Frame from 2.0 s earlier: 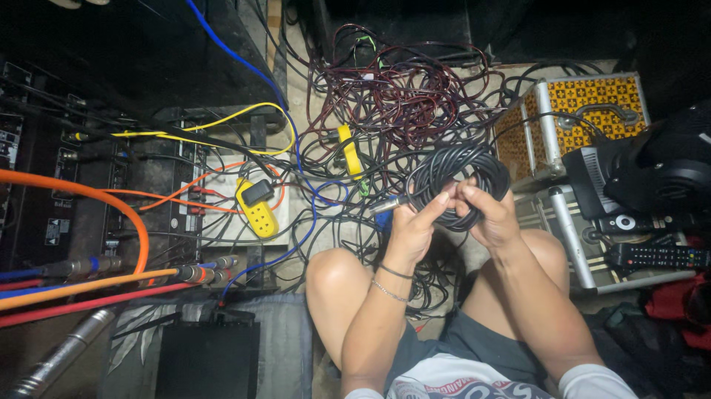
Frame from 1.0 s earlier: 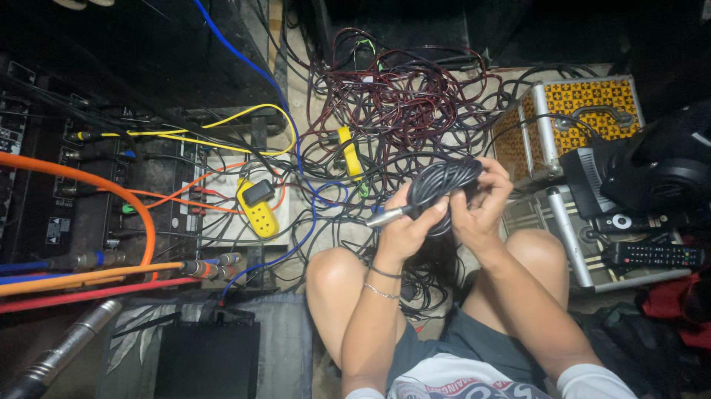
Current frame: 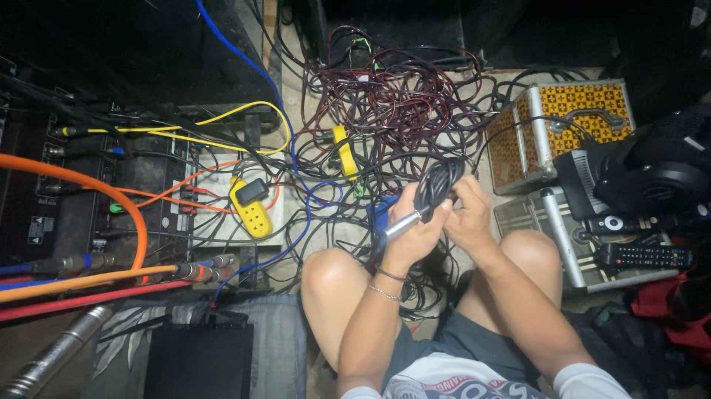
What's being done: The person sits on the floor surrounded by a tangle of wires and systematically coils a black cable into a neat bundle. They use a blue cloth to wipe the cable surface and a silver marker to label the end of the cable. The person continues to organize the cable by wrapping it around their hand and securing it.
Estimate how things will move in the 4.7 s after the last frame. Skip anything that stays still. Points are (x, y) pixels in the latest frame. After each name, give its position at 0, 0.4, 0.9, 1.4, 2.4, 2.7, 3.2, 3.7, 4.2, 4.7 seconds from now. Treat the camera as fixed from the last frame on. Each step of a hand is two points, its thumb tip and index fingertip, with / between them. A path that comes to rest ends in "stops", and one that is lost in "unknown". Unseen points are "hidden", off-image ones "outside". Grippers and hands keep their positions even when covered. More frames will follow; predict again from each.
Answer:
coiled black cable with silver connector: (437, 186) (434, 186) (433, 184) (442, 184) (428, 189) (413, 183) (412, 181) (420, 184) (418, 183) (398, 178)
left hand: (446, 203)/(432, 190) (438, 205)/(425, 186) (440, 200)/(426, 182) (445, 202)/(430, 183) (429, 202)/(417, 191) (419, 199)/(403, 182) (417, 197)/(400, 181) (422, 202)/(409, 185) (415, 199)/(408, 184) (399, 189)/(385, 178)
right hand: (434, 200)/(440, 188) (439, 209)/(444, 204) (446, 196)/(458, 189) (472, 193)/(486, 171) (514, 170)/(500, 180) (481, 197)/(463, 198) (449, 193)/(450, 156) (566, 146)/(550, 144) (486, 176)/(476, 153) (518, 177)/(502, 180)

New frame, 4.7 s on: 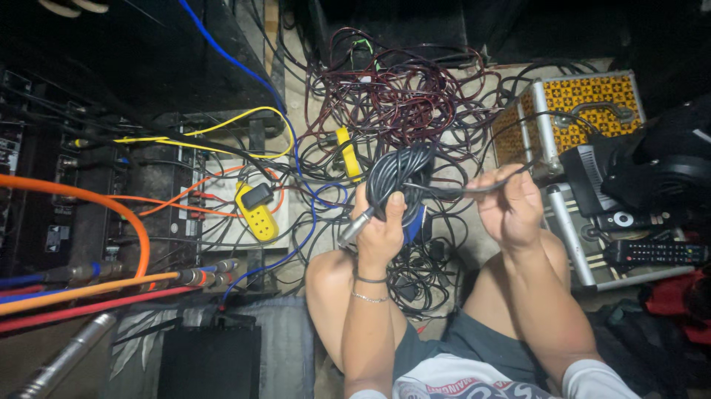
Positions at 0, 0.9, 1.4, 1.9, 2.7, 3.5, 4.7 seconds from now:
coiled black cable with silver connector: (398, 181) (404, 194) (403, 192) (389, 191) (402, 194) (414, 191) (400, 193)
left hand: (398, 193)/(385, 181) (395, 203)/(395, 189) (403, 201)/(396, 192) (388, 196)/(382, 187) (405, 200)/(395, 188) (420, 200)/(408, 189) (403, 198)/(394, 188)
right hand: (519, 178)/(503, 181) (504, 164)/(540, 134) (445, 204)/(445, 191) (555, 148)/(560, 142) (446, 205)/(441, 193) (443, 198)/(442, 185) (470, 190)/(470, 173)

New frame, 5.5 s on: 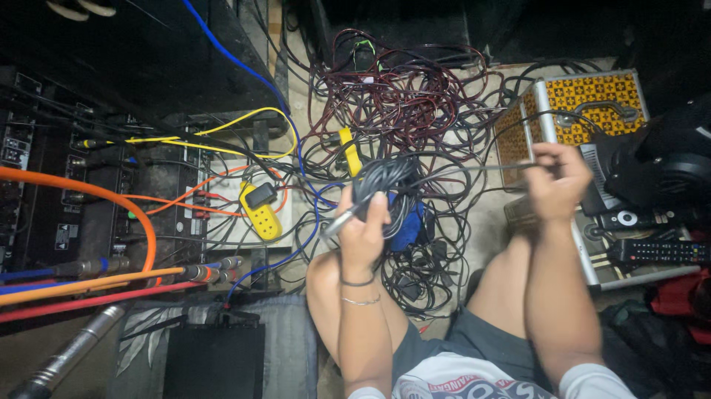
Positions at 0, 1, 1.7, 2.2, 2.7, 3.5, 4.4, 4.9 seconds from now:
coiled black cable with silver connector: (386, 190) (415, 195) (419, 197) (417, 198) (423, 197) (422, 195) (418, 192) (390, 182)
left hand: (385, 195)/(381, 189) (413, 201)/(405, 188) (408, 203)/(407, 192) (408, 200)/(407, 190) (419, 201)/(416, 193) (416, 198)/(414, 192) (414, 197)/(410, 187) (383, 185)/(380, 174)
right hand: (528, 160)/(535, 147) (475, 187)/(477, 162) (562, 161)/(565, 143) (518, 165)/(514, 161) (469, 186)/(480, 163) (470, 196)/(463, 170) (464, 189)/(464, 178) (619, 150)/(618, 151)

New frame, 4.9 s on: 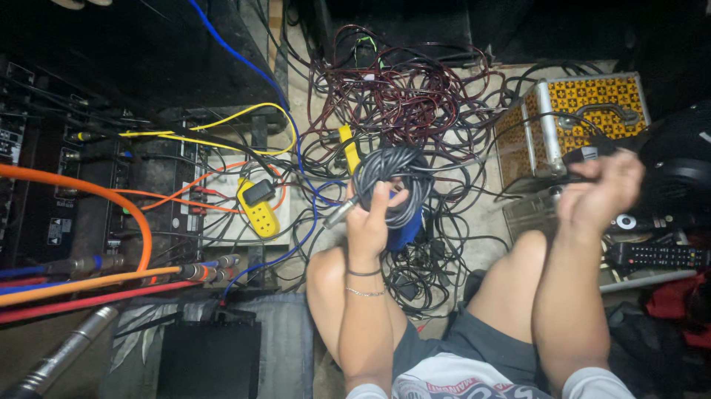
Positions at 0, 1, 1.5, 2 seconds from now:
coiled black cable with silver connector: (390, 182) (420, 196) (408, 185) (395, 185)
left hand: (384, 185)/(381, 173) (411, 199)/(411, 183) (405, 191)/(401, 178) (392, 190)/(389, 178)
right hand: (622, 152)/(620, 153) (461, 202)/(463, 192) (504, 186)/(506, 178) (539, 152)/(545, 152)

